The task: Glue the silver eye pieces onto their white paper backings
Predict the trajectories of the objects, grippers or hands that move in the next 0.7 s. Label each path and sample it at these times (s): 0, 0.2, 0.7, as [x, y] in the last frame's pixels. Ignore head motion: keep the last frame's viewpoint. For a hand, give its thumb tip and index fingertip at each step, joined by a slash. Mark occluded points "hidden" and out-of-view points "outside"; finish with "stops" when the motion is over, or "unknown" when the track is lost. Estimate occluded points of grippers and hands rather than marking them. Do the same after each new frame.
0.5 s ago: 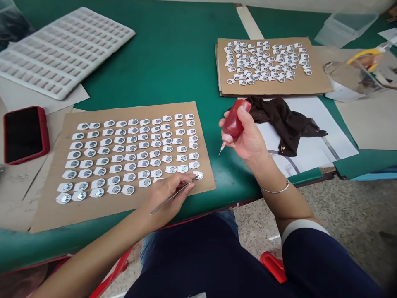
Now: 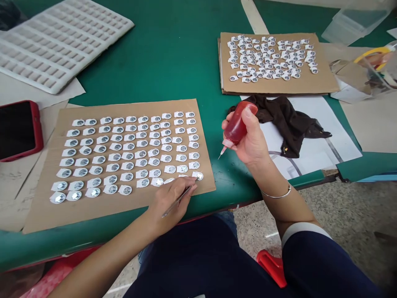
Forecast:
red glue squeeze bottle: [239, 123] [237, 124] [228, 134]
metal tweezers: [178, 199] [181, 202] [190, 207]
right hand: [245, 109]/[222, 115] [244, 110]/[222, 118] [225, 124]/[219, 133]

